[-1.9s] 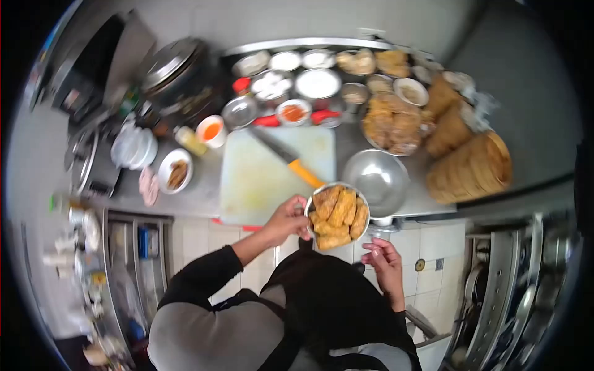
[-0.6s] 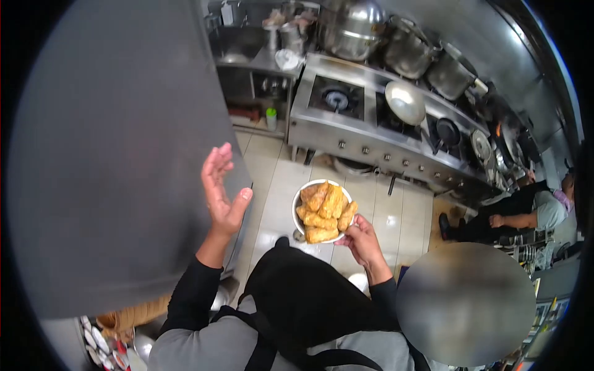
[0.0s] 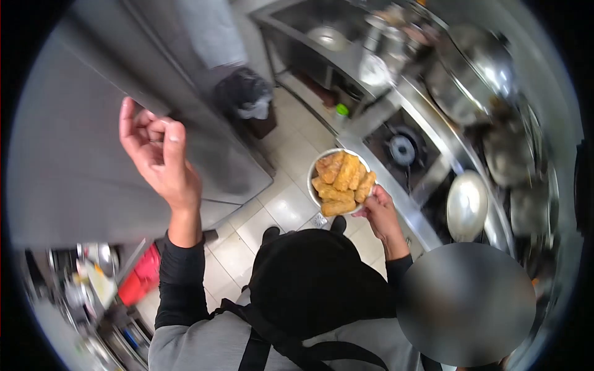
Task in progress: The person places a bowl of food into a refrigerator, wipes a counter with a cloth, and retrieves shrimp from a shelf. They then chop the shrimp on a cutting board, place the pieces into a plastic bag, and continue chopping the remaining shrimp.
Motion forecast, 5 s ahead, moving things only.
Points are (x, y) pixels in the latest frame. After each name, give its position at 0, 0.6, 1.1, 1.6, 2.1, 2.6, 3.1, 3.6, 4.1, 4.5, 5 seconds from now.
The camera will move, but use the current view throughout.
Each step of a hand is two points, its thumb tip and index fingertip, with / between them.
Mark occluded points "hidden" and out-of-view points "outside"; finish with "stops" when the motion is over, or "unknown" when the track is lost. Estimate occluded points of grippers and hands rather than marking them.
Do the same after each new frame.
bowl of fried golden rolls: (341, 183) (308, 180) (75, 125) hidden (45, 68) hidden hidden hidden hidden hidden hidden
grey refrigerator door: (139, 102) (93, 318) (86, 327) (78, 309) (84, 326) (107, 195) (110, 131) stops
pink wiping cloth: hidden outside outside outside outside outside outside outside outside outside (146, 344)
left hand: (170, 125)/(135, 100) outside/(161, 366) outside outside/(141, 360) outside/(154, 349) (185, 321)/(170, 294) (166, 368)/outside unknown
right hand: (362, 200)/(360, 190) (334, 170)/(328, 165) (100, 86)/(92, 101) unknown

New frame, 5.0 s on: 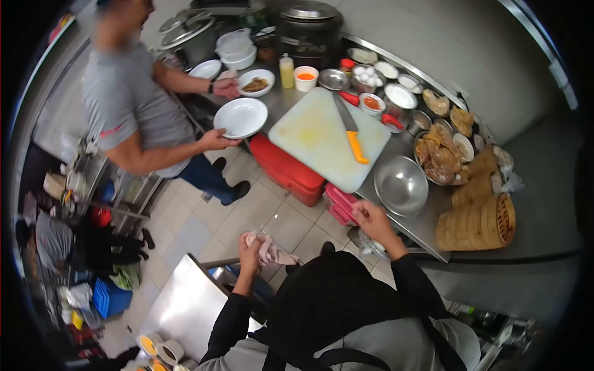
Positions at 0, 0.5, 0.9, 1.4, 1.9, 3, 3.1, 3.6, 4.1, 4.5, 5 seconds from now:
pink wiping cloth: (268, 249) (302, 115) (354, 112) (299, 132) (381, 111) (407, 176) (398, 186) (398, 261) (428, 276) (426, 311) (415, 283)
knife with orange handle: (350, 127) (348, 121) (412, 169) (340, 141) stops
large steel mixing bowl: (401, 185) (401, 185) (401, 185) (401, 185) (401, 185) (392, 296) (394, 296) (401, 273) (413, 279) (409, 278) (419, 279)
left hand: (257, 239)/(254, 233) (295, 107)/(296, 99) (355, 125)/(362, 121) (290, 120)/(304, 127) (380, 122)/(384, 118) (397, 186)/(408, 178) (387, 204)/(398, 195) (403, 254)/(409, 247) (422, 281)/(431, 281) (423, 305)/(426, 317) (408, 288)/(411, 290)
right hand: (355, 212)/(355, 208) (351, 143)/(357, 133) (392, 201)/(406, 192) (344, 169)/(348, 153) (399, 205)/(399, 212) (382, 322)/(384, 318) (384, 322)/(385, 318) (398, 290)/(397, 291) (407, 301)/(406, 301) (407, 302)/(408, 301) (417, 303)/(423, 302)

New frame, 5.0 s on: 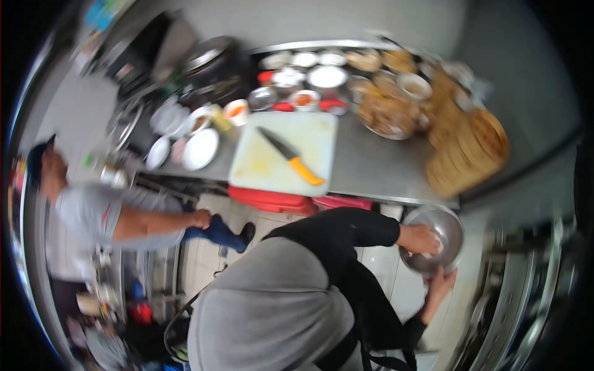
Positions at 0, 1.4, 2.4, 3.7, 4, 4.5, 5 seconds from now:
pink wiping cloth: (431, 245) (304, 170) (331, 282) (252, 288) (243, 273) (202, 305) (194, 330)
large steel mixing bowl: (432, 239) (401, 238) (292, 322) (247, 338) (245, 335) (188, 340) (243, 368)
left hand: (425, 253)/(429, 253) (307, 152)/(321, 166) (360, 291)/(350, 297) (260, 308)/(262, 302) (248, 282)/(250, 279) (201, 307)/(205, 307) (197, 334)/(202, 336)
right hand: (440, 264)/(447, 259) (387, 262)/(394, 260) (264, 319)/(270, 322) (230, 334)/(231, 335) (231, 331)/(230, 331) (168, 329)/(170, 332) (195, 349)/(200, 350)

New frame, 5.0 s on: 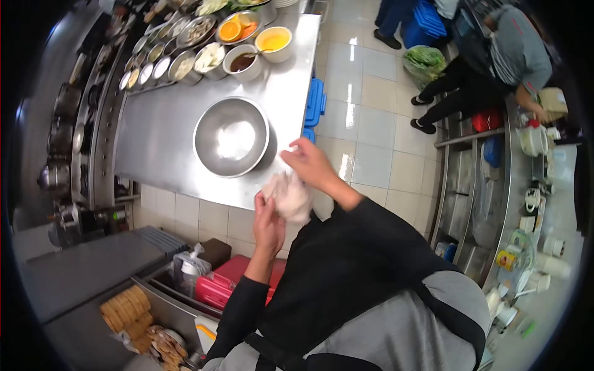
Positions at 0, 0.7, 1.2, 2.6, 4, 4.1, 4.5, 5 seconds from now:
pink wiping cloth: (290, 197) (315, 64) hidden (304, 119) (310, 92) (301, 114) (333, 137) (261, 261)
left hand: (272, 199)/(274, 190) (251, 176)/(240, 174) unknown
right hand: (283, 156)/(293, 145) (311, 70)/(311, 69) unknown

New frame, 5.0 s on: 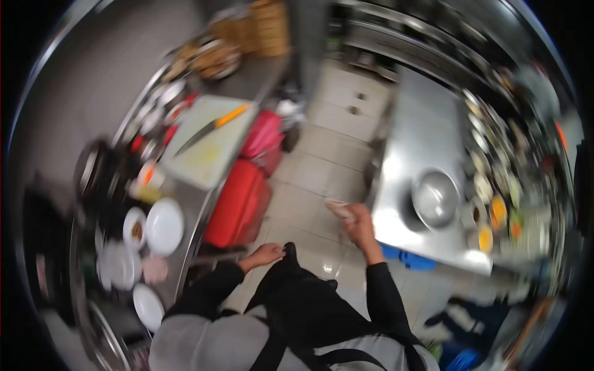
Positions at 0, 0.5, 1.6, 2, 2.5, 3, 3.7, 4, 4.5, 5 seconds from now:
pink wiping cloth: (341, 211) (360, 178) (329, 90) (336, 64) (332, 48) (373, 41) (408, 85) (409, 92) (412, 94) (405, 71)
large steel mixing bowl: (435, 198) (435, 198) (413, 99) (406, 56) (417, 51) (420, 55) (319, 130) (356, 181) hidden hidden
left hand: (282, 252)/(281, 249) (260, 196)/(266, 198) (330, 81)/(335, 88) (338, 58)/(341, 65) (336, 46)/(337, 50) (377, 39)/(375, 43) (400, 77)/(409, 86) (399, 85)/(410, 94) (402, 86)/(413, 94) (413, 69)/(415, 81)
right hand: (352, 220)/(351, 209) (357, 188)/(358, 177) (399, 99)/(394, 98) (394, 58)/(390, 59) (409, 52)/(404, 54) (410, 51)/(408, 52) (329, 122)/(333, 120) (352, 159)/(356, 157) (394, 182)/(396, 184) (403, 67)/(408, 76)

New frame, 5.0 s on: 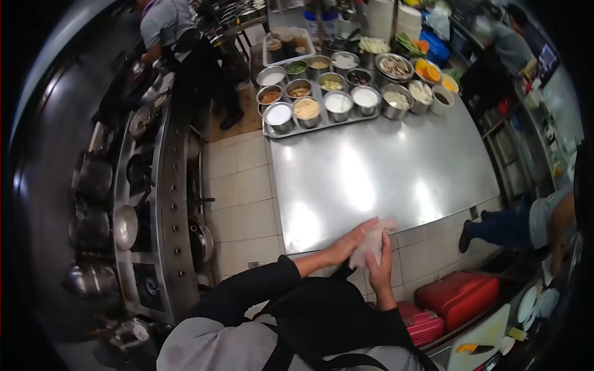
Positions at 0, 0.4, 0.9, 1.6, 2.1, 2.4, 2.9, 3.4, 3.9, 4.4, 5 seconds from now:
pink wiping cloth: (372, 241) (303, 194) (176, 251) (156, 269) (146, 261) (136, 290) (169, 315) (191, 339) (165, 320) (177, 316) (210, 306)
left hand: (360, 230)/(369, 219) (224, 255)/(226, 249) (168, 259)/(172, 252) (191, 318)/(194, 317) (223, 332)/(226, 331) (200, 337)/(202, 335) (169, 326)/(170, 324) (188, 342)/(189, 340) (160, 324)/(162, 318) (167, 315)/(174, 312) (204, 309)/(207, 308)
right hand: (371, 248)/(380, 233) (298, 206)/(306, 192) (176, 247)/(178, 242) (160, 274)/(155, 273) (147, 262)/(143, 262) (140, 296)/(140, 294) (114, 298)/(115, 299) (68, 262)/(72, 263) (115, 282)/(118, 284) (174, 259)/(175, 258) (187, 247)/(187, 248)

